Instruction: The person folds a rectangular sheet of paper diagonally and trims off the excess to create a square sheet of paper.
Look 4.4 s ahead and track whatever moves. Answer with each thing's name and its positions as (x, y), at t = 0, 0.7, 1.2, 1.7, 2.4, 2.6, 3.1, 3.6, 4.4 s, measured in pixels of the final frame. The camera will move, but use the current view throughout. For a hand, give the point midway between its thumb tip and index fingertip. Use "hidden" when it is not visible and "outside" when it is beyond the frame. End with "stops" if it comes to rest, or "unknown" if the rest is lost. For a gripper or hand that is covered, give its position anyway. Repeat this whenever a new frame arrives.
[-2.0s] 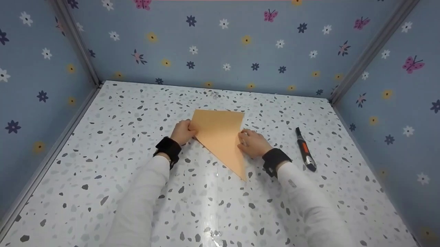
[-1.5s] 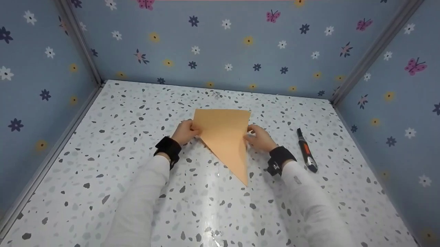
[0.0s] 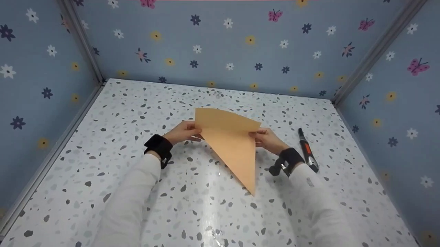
orange sheet of paper: (230, 141) (233, 150) (234, 151) (233, 152) (232, 156) (231, 157) (230, 159) (229, 161) (226, 163)
left hand: (199, 128) (200, 128) (199, 128) (205, 127) (206, 138) (212, 140) (217, 140) (215, 141) (214, 143)
right hand: (241, 130) (244, 134) (246, 133) (239, 134) (236, 136) (234, 137) (233, 136) (232, 138) (232, 143)

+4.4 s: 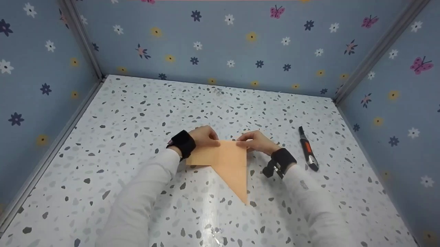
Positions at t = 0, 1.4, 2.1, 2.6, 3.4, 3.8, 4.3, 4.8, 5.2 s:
left hand: (214, 141) (220, 142) (223, 145) (217, 145) (199, 145) (196, 143) (196, 144) (202, 144) (210, 146)

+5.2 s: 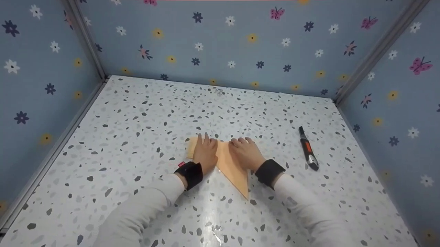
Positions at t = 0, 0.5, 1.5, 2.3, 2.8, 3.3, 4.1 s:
orange sheet of paper: (227, 159) (228, 159) (227, 159) (224, 161) (216, 163) stops
left hand: (210, 145) (218, 145) (215, 145) (210, 140) (210, 136) (208, 136) (210, 158)
right hand: (230, 144) (227, 144) (226, 145) (226, 149) (225, 157) (217, 156) (217, 156)

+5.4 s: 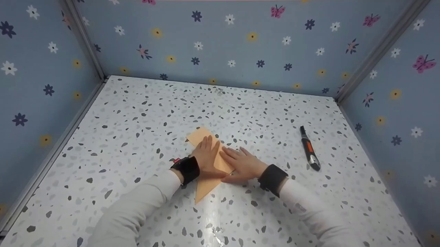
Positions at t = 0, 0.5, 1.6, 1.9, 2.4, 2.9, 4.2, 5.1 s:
orange sheet of paper: (214, 161) (215, 162) (229, 152) (230, 149) (232, 144) (233, 143) stops
left hand: (218, 154) (219, 158) (222, 158) (221, 157) (216, 151) (213, 147) (225, 138) (225, 139)

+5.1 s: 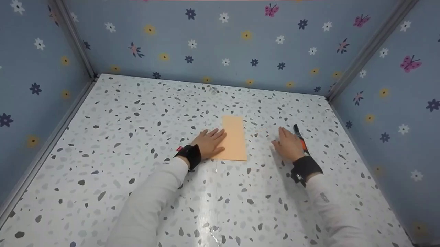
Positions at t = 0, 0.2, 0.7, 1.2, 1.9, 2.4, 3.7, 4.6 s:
black and orange utility knife: (303, 145) (303, 145) (303, 146) (303, 146) (286, 148) (260, 159) (251, 170) (252, 171)
right hand: (272, 131) (286, 134) (296, 143) (296, 144) (280, 148) (255, 160) (246, 172) (248, 174)

